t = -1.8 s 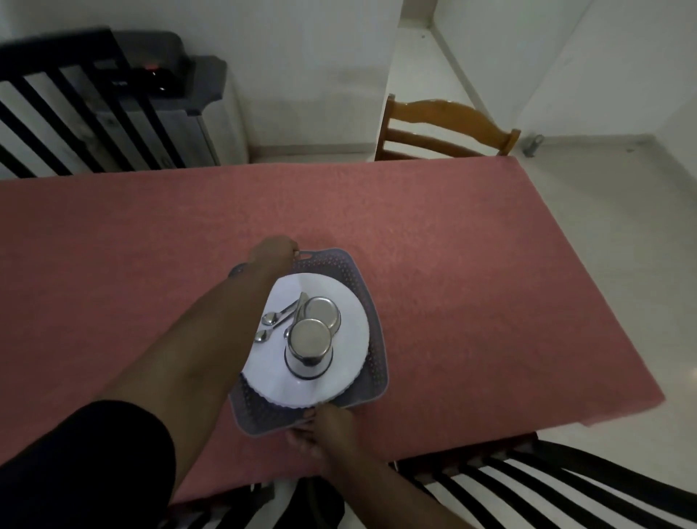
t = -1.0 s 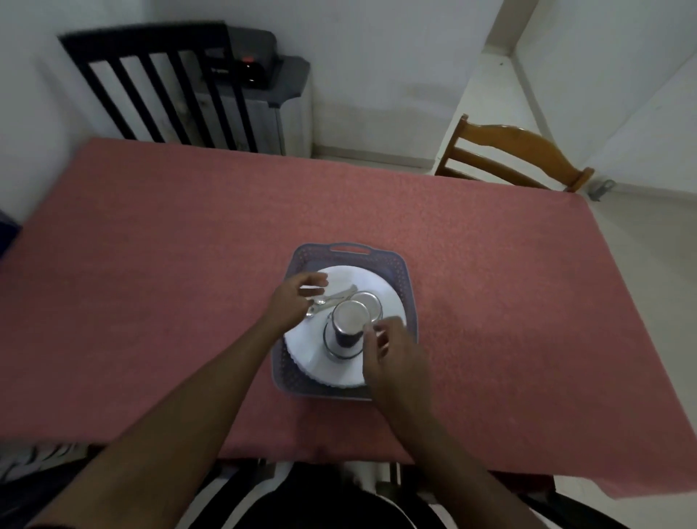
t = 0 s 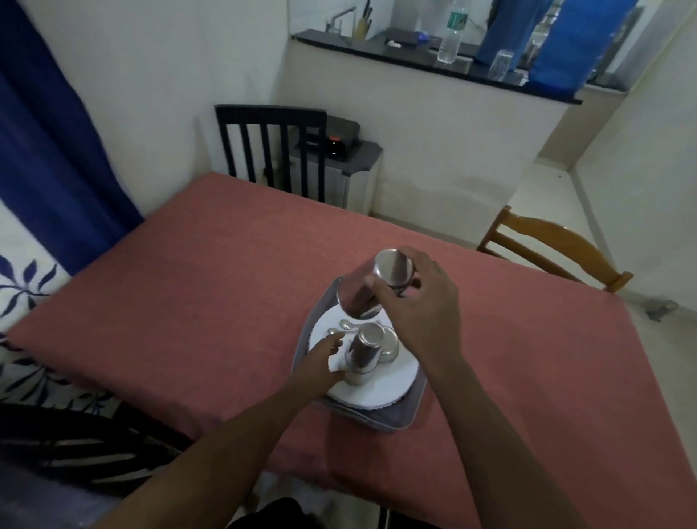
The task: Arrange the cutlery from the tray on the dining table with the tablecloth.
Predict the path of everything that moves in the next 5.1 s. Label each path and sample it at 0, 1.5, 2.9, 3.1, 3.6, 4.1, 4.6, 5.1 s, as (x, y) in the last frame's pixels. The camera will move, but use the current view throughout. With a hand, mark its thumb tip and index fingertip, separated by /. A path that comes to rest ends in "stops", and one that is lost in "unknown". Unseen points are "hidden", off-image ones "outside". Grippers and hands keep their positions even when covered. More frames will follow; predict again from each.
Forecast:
steel tumbler: (374, 284) (69, 287) (85, 294) stops
steel tumbler: (364, 351) (364, 351) (364, 351) (364, 351) (363, 348) (373, 330) (479, 372) (463, 390)
left hand: (350, 374)/(349, 337) (135, 367)/(125, 349) (164, 349)/(156, 328) (259, 339)/(261, 309) (358, 385)/(364, 340) (367, 379)/(360, 346) stops
right hand: (370, 278)/(396, 249) (39, 289)/(53, 262) (324, 293)/(326, 280) (350, 307)/(371, 291) (350, 343)/(369, 322) (370, 321)/(385, 302) (478, 358)/(498, 358) (450, 388)/(466, 380)

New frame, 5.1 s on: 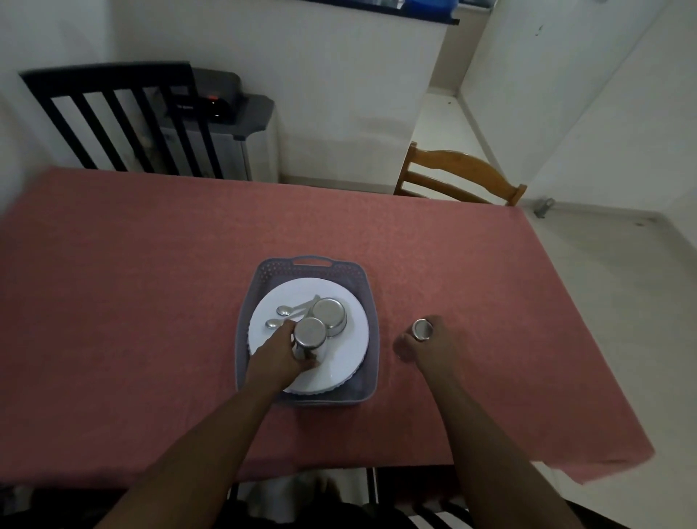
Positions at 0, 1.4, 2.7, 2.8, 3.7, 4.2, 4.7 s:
steel tumbler: (415, 338) (416, 339) (416, 339) (416, 339) (418, 348) (417, 362) (428, 356)
small steel bowl: (329, 314) (323, 303) (413, 397) (415, 401) (416, 417) stops
left hand: (323, 361)/(302, 331) (306, 401)/(288, 366) (334, 401)/(349, 394) (333, 402)/(349, 393) (334, 405)/(342, 402) (332, 394)/(347, 386) (261, 391)/(264, 376)
right hand: (403, 342)/(416, 330) (316, 313)/(331, 284) (396, 400)/(421, 392) (398, 400)/(423, 392) (409, 352)/(423, 335) (407, 352)/(432, 329) (324, 328)/(314, 299)

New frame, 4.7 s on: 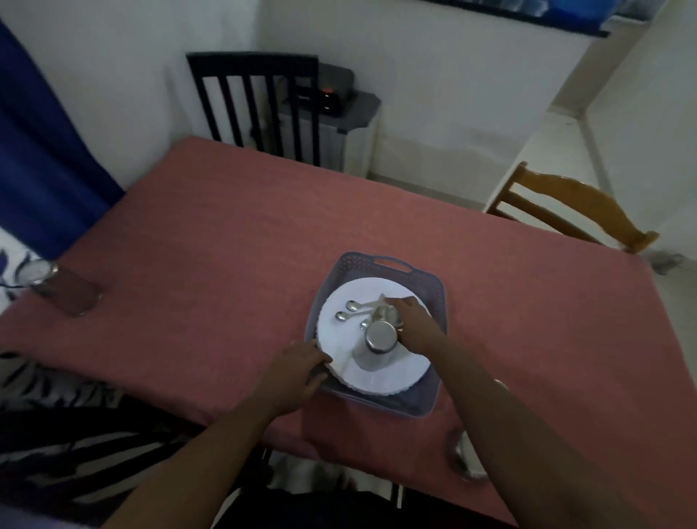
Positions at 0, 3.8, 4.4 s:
small steel bowl: (388, 316) (45, 324) (45, 324)
left hand: (322, 375)/(327, 362) (211, 360)/(203, 327) (269, 381)/(262, 351)
right hand: (391, 333)/(387, 301) (220, 295)/(210, 292) (346, 301)/(335, 298)

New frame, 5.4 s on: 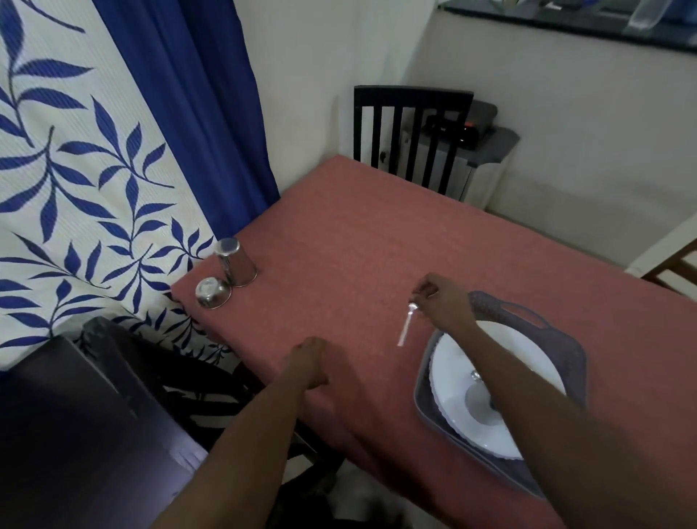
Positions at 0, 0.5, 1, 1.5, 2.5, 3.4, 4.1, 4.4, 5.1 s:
steel spoon: (407, 323) (341, 363) (345, 372) (351, 366) stops
steel spoon: (475, 351) (475, 351) (475, 351) (475, 351) (481, 348) outside outside outside outside
left hand: (329, 379)/(320, 343) (323, 372)/(306, 339) (326, 384)/(305, 340) (351, 353)/(345, 339) (413, 374)/(417, 360) outside outside outside outside
right hand: (410, 301)/(416, 297) (356, 350)/(355, 344) (360, 356)/(358, 350) (395, 338)/(393, 335) (482, 337)/(469, 338) outside outside outside outside

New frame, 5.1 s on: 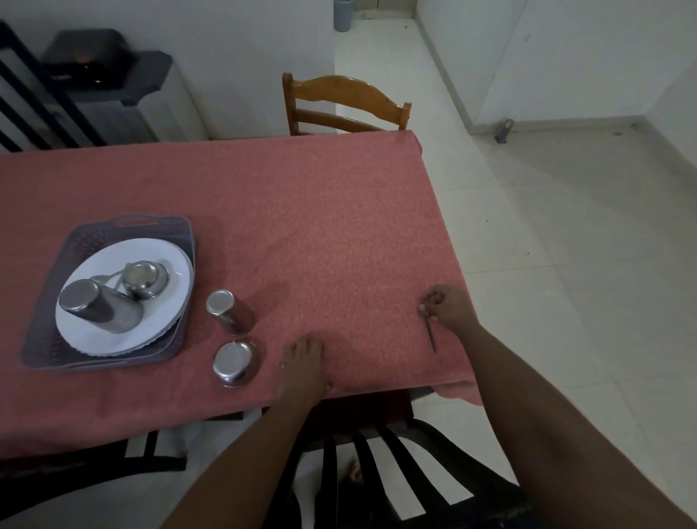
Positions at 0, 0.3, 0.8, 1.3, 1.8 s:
left hand: (332, 385)/(318, 341) (315, 380)/(304, 349) (208, 391)/(208, 385) (85, 405)/(78, 398) (144, 406)/(148, 392)
right hand: (427, 314)/(425, 306) (435, 296)/(431, 293) (270, 289)/(269, 290) (118, 325)/(114, 324) (190, 387)/(179, 390)

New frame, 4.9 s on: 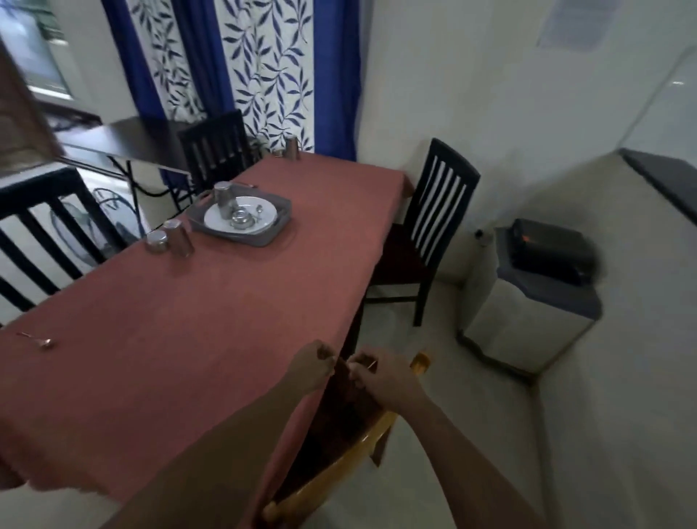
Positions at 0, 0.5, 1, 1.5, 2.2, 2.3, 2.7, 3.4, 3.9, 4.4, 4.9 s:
steel tumbler: (225, 200) (225, 200) (225, 200) (225, 200) (225, 200) (225, 200) (225, 200) (225, 198) (229, 151) (297, 247) (318, 269)
left hand: (330, 359)/(331, 360) (371, 311)/(371, 311) (372, 282)/(370, 283) (334, 263)/(333, 264) (316, 247)/(276, 249) (319, 247)/(278, 248) (318, 247)/(280, 247) (317, 247)/(278, 249) (317, 247)/(278, 247) (301, 296)/(276, 313) (309, 296)/(274, 298)
right hand: (353, 366)/(350, 369) (417, 303)/(417, 307) (411, 254)/(411, 256) (362, 230)/(364, 231) (293, 198)/(292, 200) (287, 198)/(285, 200) (251, 201)/(248, 199) (224, 190)/(220, 183) (234, 141)/(230, 134) (307, 237)/(289, 231) (331, 263)/(311, 257)

